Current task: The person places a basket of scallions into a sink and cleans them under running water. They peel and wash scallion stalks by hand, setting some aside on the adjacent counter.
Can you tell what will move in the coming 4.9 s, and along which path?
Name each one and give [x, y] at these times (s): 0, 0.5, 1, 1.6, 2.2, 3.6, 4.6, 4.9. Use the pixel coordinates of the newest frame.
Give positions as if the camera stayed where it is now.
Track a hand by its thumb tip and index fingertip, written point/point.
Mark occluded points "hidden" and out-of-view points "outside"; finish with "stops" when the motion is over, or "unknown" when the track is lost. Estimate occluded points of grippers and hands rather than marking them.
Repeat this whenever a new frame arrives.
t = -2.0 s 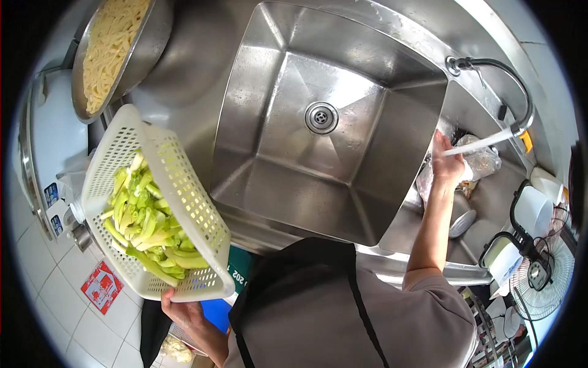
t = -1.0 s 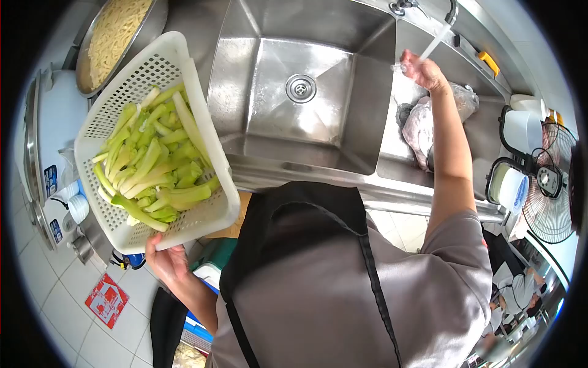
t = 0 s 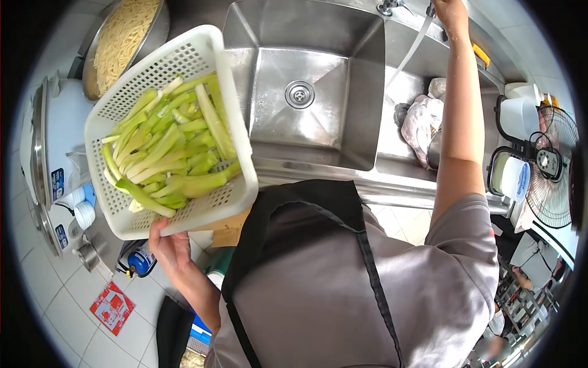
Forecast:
white plastic basket of scallions: [169, 138] [227, 96] [266, 86] [265, 85] [263, 89] [299, 98] stops
curved metal faucet spout: [434, 6] [429, 8] [424, 11] hidden hidden outside stops
scallion stalk: hidden hidden hidden hidden hidden hidden [297, 73] [315, 55]
left hand: [162, 221]/[160, 202] [193, 174]/[196, 156] [226, 141]/[233, 125] [229, 143]/[238, 129] [229, 138]/[238, 126] [281, 78]/[281, 76] [283, 74]/[288, 77] [272, 82]/[271, 85]
right hand: outside outside outside outside outside [323, 51]/[318, 48] [298, 65]/[297, 65] [327, 43]/[327, 41]

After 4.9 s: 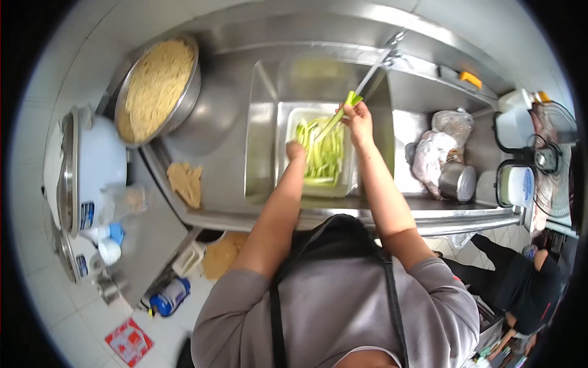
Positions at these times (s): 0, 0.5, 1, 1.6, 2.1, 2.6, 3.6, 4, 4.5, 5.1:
scallion stalk: [336, 118] [364, 86] [351, 95] [355, 117] [343, 94] [352, 102] [353, 97] [343, 95] [338, 105] [351, 98]
left hand: [296, 140]/[296, 142] [350, 98]/[351, 106] [336, 84]/[343, 83] [340, 98]/[345, 102] [341, 87]/[339, 86] [345, 88]/[345, 91] [311, 112]/[307, 114] [337, 97]/[343, 102] [322, 111]/[327, 118] [340, 108]/[335, 102]
right hand: [346, 106]/[345, 103] [370, 76]/[380, 71] [363, 96]/[364, 92] [361, 121]/[365, 119] [346, 92]/[349, 96] [350, 91]/[349, 90] [367, 78]/[363, 78] [350, 86]/[344, 85] [339, 99]/[338, 94] [353, 83]/[357, 85]

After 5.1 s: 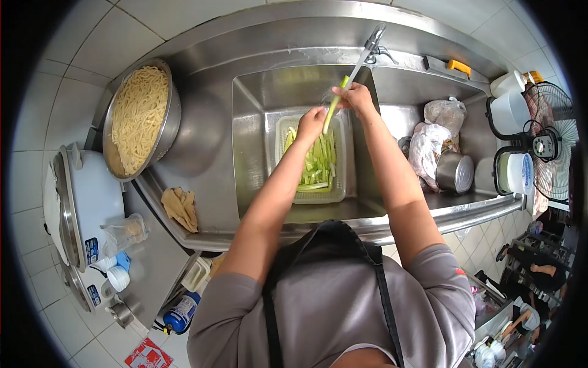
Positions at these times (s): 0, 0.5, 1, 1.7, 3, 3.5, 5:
tan cleaning cloth: [180, 208] [180, 208] [180, 208] [180, 208] [180, 208] [177, 201] [345, 98]
scallion stalk: [334, 105] [331, 111] [345, 105] [339, 103] [352, 88] hidden hidden
left hand: [324, 116]/[319, 110] [326, 114]/[329, 117] [299, 135]/[294, 135] [334, 100]/[338, 104] [327, 149]/[323, 143] [187, 208]/[178, 200] [336, 79]/[331, 79]
right hand: [334, 89]/[339, 90] [335, 94]/[335, 95] [356, 91]/[355, 91] [348, 87]/[344, 79] [355, 67]/[348, 68] [333, 121]/[333, 121] [347, 87]/[344, 83]

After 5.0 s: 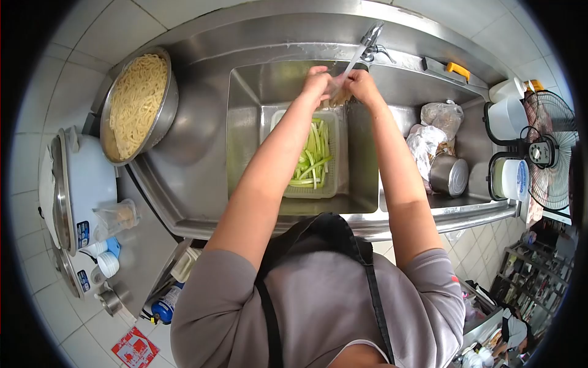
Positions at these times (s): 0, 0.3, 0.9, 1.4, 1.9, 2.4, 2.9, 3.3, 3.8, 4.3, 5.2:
tan cleaning cloth: [340, 93] [344, 99] [345, 98] [330, 76] [336, 95] [313, 138] [284, 141] [244, 152] [226, 139] [206, 155] [203, 153]
left hand: [331, 74]/[326, 74] [347, 84]/[347, 78] [352, 84]/[345, 81] [315, 70]/[317, 77] [312, 73]/[319, 75] [350, 173]/[333, 174] [267, 159]/[262, 158] [193, 170]/[198, 167] [146, 167]/[196, 149] [140, 163]/[183, 155] [151, 215]/[151, 209]
right hand: [342, 82]/[340, 78] [341, 74]/[341, 74] [357, 91]/[359, 76] [339, 77]/[341, 67] [348, 79]/[348, 72] [271, 124]/[284, 136] [286, 112]/[285, 121] [248, 160]/[241, 146] [217, 123]/[214, 114] [194, 165]/[189, 155] [188, 174]/[181, 156]

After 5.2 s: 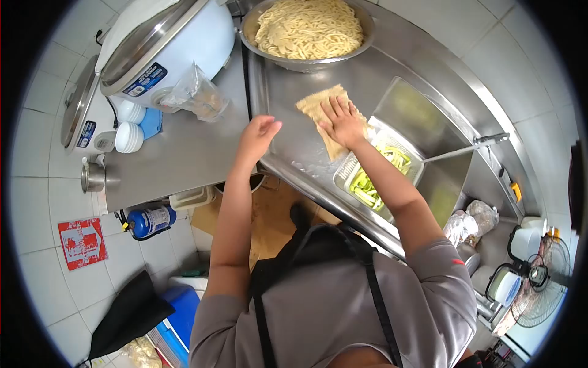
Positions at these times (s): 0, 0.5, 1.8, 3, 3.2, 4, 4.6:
tan cleaning cloth: [329, 115] [315, 159] [233, 134] stops
small bunch of scallion stalks: hidden hidden hidden [413, 164] [418, 164] [431, 153] [370, 123]
left hand: [278, 124]/[270, 119] [228, 150]/[231, 148] [410, 167]/[406, 162] [426, 160]/[423, 167] [432, 165]/[430, 173] [438, 162]/[436, 160] [387, 129]/[380, 125]
right hand: [321, 121]/[325, 102] [319, 181]/[309, 168] [467, 155]/[463, 153] [431, 155]/[431, 161] [432, 151]/[430, 155] [449, 149]/[449, 151] [428, 166]/[426, 164]

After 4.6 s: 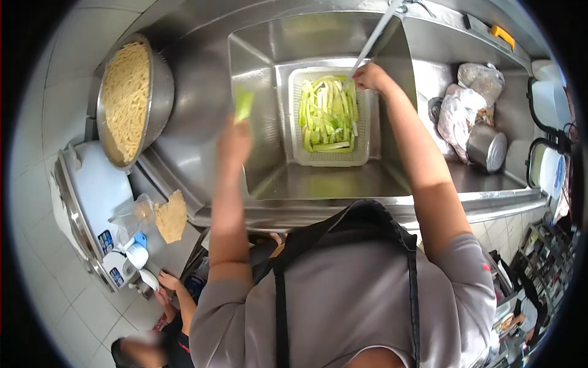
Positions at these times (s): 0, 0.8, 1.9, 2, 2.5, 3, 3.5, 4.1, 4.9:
small bunch of scallion stalks: [243, 110] [198, 151] stops
small bunch of scallion stalks: hidden hidden [333, 128] [329, 130] [323, 123] [326, 94] [351, 88] [355, 82] [202, 141]
left hand: [242, 122]/[238, 118] [311, 108]/[304, 96] [333, 123]/[335, 122] [330, 126]/[332, 127] [299, 132]/[302, 131] [321, 81]/[320, 79] [352, 70]/[349, 70] [343, 106]/[344, 101] [202, 147]/[190, 144]
right hand: [357, 81]/[354, 79] [338, 103]/[339, 101] [338, 118]/[338, 116] [342, 115]/[340, 112] [353, 105]/[351, 100] [331, 95]/[329, 92] [350, 65]/[347, 65] [369, 57]/[366, 58] [337, 120]/[335, 118]

